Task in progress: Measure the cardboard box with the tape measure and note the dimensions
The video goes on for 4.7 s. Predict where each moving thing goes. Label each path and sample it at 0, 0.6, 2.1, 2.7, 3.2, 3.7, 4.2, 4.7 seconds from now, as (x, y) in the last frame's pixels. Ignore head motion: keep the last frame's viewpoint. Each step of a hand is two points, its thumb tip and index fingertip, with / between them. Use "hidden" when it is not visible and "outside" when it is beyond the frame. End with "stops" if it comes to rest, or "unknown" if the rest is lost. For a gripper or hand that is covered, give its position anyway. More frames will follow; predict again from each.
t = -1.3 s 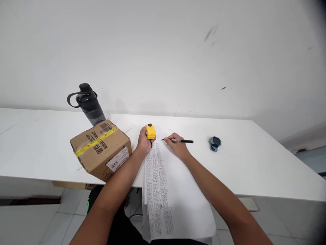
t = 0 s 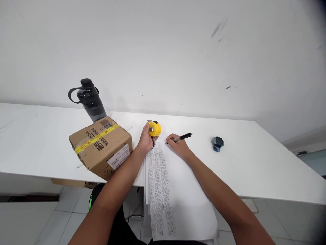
yellow tape measure: (155, 129) (152, 128) (152, 128) (153, 127) (153, 129) (161, 132) (111, 167) (60, 155)
black pen: (179, 138) (179, 138) (180, 137) (171, 138) (171, 133) (171, 135) (172, 137) (172, 139)
small cardboard box with yellow tape and white label: (102, 148) (102, 148) (102, 148) (102, 148) (102, 148) (102, 148) (98, 157) (114, 161)
left hand: (148, 122)/(151, 123) (150, 121)/(151, 123) (152, 122)/(151, 124) (153, 122)/(152, 124) (152, 122)/(151, 124) (153, 127)/(156, 122) (101, 188)/(68, 179) (80, 179)/(72, 157)
right hand: (167, 139)/(168, 142) (167, 138)/(169, 142) (169, 139)/(170, 143) (177, 137)/(174, 132) (179, 138)/(177, 135) (157, 138)/(166, 123) (118, 175)/(102, 158) (61, 161)/(53, 140)

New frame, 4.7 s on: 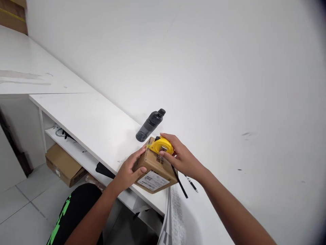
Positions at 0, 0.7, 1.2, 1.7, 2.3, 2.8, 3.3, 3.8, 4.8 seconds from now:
yellow tape measure: (162, 146) (163, 142) (165, 144) (190, 163) (184, 158) (167, 137) (179, 141) (175, 138) (169, 140)
small cardboard box with yellow tape and white label: (155, 169) (152, 165) (150, 165) (152, 162) (149, 161) (149, 162) (148, 163) (150, 162) (153, 165)
left hand: (146, 168)/(145, 148) (162, 164)/(150, 139) (161, 163)/(152, 143) (160, 162)/(152, 143) (156, 161)/(148, 141) unknown
right hand: (164, 151)/(161, 134) (160, 145)/(166, 127) (160, 149)/(162, 135) (186, 169)/(184, 153) (180, 165)/(182, 145) (169, 134)/(174, 130) (178, 138)/(195, 135) (172, 141)/(176, 132) (169, 141)/(175, 129)

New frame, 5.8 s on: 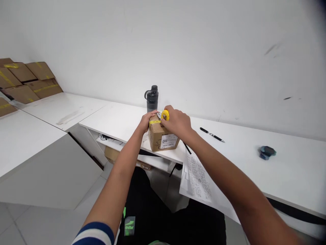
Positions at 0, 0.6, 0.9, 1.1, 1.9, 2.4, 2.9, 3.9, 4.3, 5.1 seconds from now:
yellow tape measure: (166, 116) (173, 132) (172, 132) (174, 130) (174, 129) (165, 118) (157, 109) (126, 121) (148, 115) (155, 111)
right hand: (163, 119)/(165, 112) (171, 133)/(174, 124) (170, 133)/(172, 123) (171, 131)/(174, 122) (169, 129)/(174, 121) (161, 120)/(166, 113) (154, 112)/(157, 104) (122, 119)/(127, 114) (146, 116)/(147, 109) (154, 110)/(151, 106)

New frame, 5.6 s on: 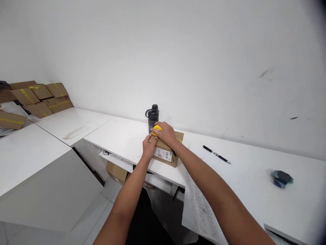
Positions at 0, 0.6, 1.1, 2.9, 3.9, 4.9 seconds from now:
yellow tape measure: (157, 130) (183, 137) (187, 137) (160, 128) (181, 116) (184, 120)
black pen: (216, 154) hidden hidden hidden (240, 156) (217, 153)
small cardboard box with yellow tape and white label: (167, 148) (166, 146) (166, 146) (167, 143) (170, 142) (170, 142)
left hand: (157, 138)/(155, 133) (156, 137)/(153, 132) (156, 137)/(153, 132) (157, 135)/(153, 130) (187, 113)/(178, 113) (190, 118)/(181, 118)
right hand: (153, 129)/(154, 125) (178, 137)/(178, 133) (181, 138)/(181, 134) (191, 123)/(191, 116) (229, 146)/(226, 147) (201, 149)/(203, 156)

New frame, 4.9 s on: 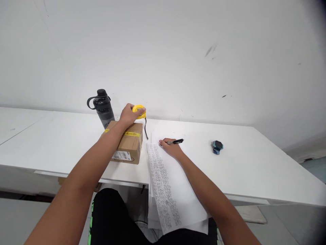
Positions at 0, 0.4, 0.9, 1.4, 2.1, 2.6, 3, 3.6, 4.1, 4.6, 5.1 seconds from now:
yellow tape measure: (139, 112) (139, 111) (139, 110) (138, 111) (138, 111) (139, 111) (138, 110) (135, 108) (133, 107) (132, 106) (130, 109)
black pen: (173, 142) (175, 141) (182, 155) (182, 141) (179, 140) (181, 140) (182, 141) (181, 141) (182, 139) (183, 138) (163, 146)
left hand: (145, 109)/(135, 110) (144, 109)/(135, 109) (145, 109)/(135, 109) (144, 109)/(134, 109) (143, 108)/(134, 109) (145, 110)/(136, 110) (142, 105)/(135, 110) (138, 102)/(131, 107) (136, 100)/(130, 107) (133, 99)/(129, 107) (135, 102)/(128, 108)
right hand: (160, 141)/(162, 147) (162, 136)/(162, 143) (172, 153)/(173, 145) (171, 135)/(169, 139) (170, 138)/(170, 144) (171, 138)/(172, 144) (171, 138)/(173, 145) (171, 139)/(173, 145) (172, 139)/(174, 144) (173, 139)/(176, 145) (172, 145)/(163, 142)

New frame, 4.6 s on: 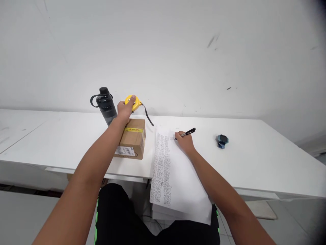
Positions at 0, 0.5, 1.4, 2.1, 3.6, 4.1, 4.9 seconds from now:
yellow tape measure: (133, 103) (132, 105) (139, 112) (129, 116) (145, 129) (147, 130) (141, 130)
black pen: (186, 133) (166, 142) (173, 142) stops
small cardboard box with yellow tape and white label: (128, 140) (128, 140) (128, 140) (125, 147) (126, 144) stops
left hand: (134, 95)/(130, 104) (136, 99)/(130, 105) (123, 93)/(136, 104) (108, 125)/(99, 118) (108, 141)/(104, 133) (108, 140)/(104, 133) (106, 138)/(88, 135)
right hand: (175, 134)/(178, 140) (175, 140)/(165, 138) (134, 114)/(142, 106) (123, 122)/(131, 111) (142, 138)/(147, 125) (142, 138)/(148, 126) (134, 137)/(144, 126)

